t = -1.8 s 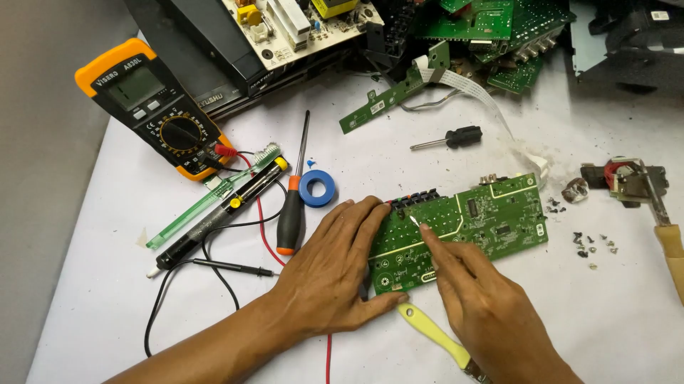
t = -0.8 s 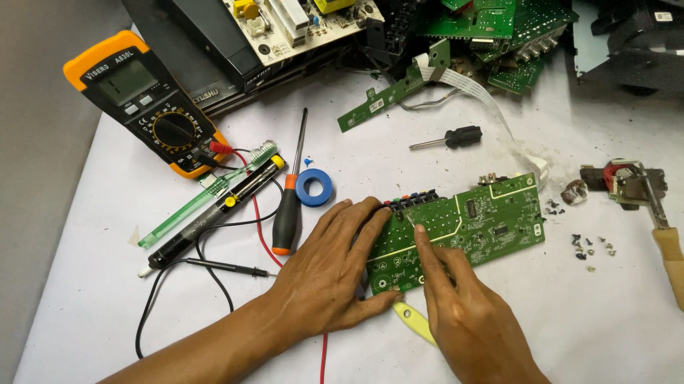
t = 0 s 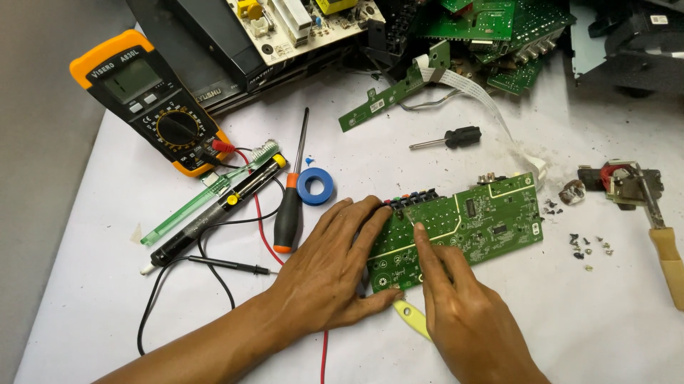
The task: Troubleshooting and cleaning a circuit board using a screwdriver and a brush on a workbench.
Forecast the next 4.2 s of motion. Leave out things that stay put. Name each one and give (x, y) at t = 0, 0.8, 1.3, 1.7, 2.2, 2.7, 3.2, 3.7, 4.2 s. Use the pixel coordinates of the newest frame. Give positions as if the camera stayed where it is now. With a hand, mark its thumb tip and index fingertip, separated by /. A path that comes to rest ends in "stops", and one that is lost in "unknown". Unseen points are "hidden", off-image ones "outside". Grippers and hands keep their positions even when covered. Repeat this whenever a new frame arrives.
right hand: (427, 278)/(418, 228) (442, 270)/(427, 223) (447, 257)/(425, 220) (455, 247)/(429, 212) (461, 241)/(435, 211) (461, 245)/(435, 214) (457, 246)/(429, 218) (443, 257)/(423, 225) (439, 252)/(418, 221)

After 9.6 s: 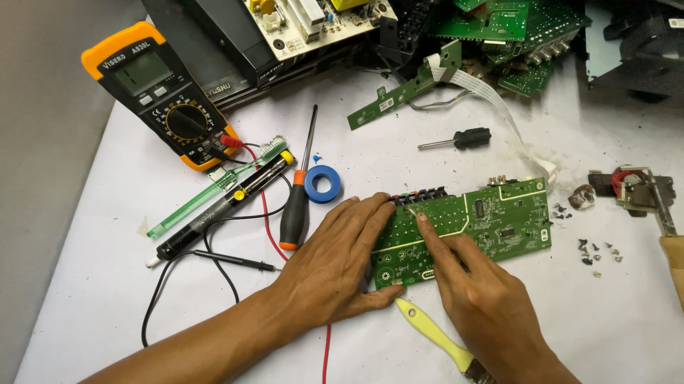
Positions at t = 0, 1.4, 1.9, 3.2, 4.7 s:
small red-handled screwdriver: (415, 213) (426, 209) (420, 202) (436, 194) (439, 194)
right hand: (437, 258)/(420, 217) (480, 240)/(445, 205) (470, 214)/(431, 199) (473, 194)/(423, 192) (461, 194)/(421, 192)

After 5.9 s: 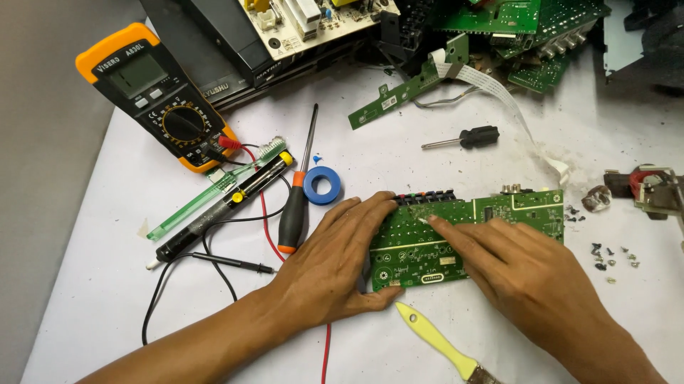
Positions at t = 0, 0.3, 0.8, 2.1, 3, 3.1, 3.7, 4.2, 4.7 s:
small red-handled screwdriver: (424, 220) (420, 222) (419, 221) (417, 219) (413, 215) (412, 213) (414, 216) (413, 214) (431, 206)
right hand: (466, 253)/(438, 217) (467, 252)/(433, 226) (472, 247)/(430, 224) (456, 253)/(427, 222) (449, 282)/(418, 222) (444, 282)/(418, 218) (450, 280)/(417, 222) (443, 278)/(417, 222) (484, 229)/(445, 203)

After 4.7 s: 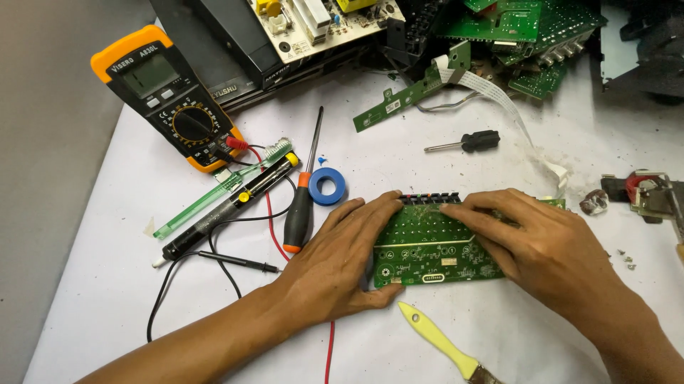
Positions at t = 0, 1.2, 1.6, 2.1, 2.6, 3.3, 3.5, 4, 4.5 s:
right hand: (485, 231)/(447, 205) (471, 224)/(438, 212) (470, 225)/(441, 213) (470, 227)/(436, 216) (463, 233)/(440, 214) (464, 219)/(436, 207) (468, 215)/(436, 207) (458, 209)/(433, 203) (456, 207)/(434, 202)

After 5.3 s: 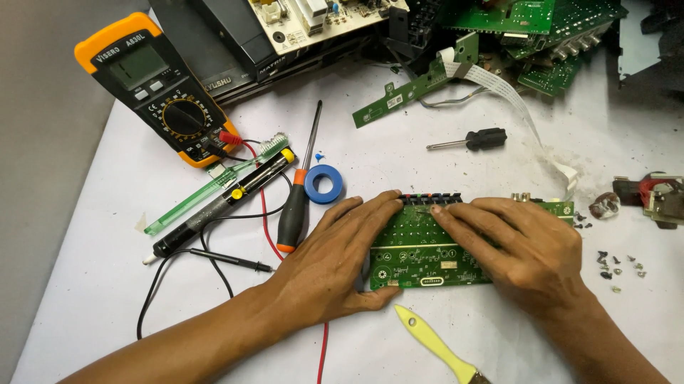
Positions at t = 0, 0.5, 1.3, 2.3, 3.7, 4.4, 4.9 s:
yellow-handled brush: (445, 354) (445, 354) (445, 354) (445, 354) (555, 223) (489, 236) (494, 233)
right hand: (462, 215)/(439, 210) (454, 220)/(439, 214) (452, 219)/(438, 213) (462, 217)/(439, 214) (516, 206)/(537, 186) (468, 237)/(475, 211) (470, 236)/(478, 210)

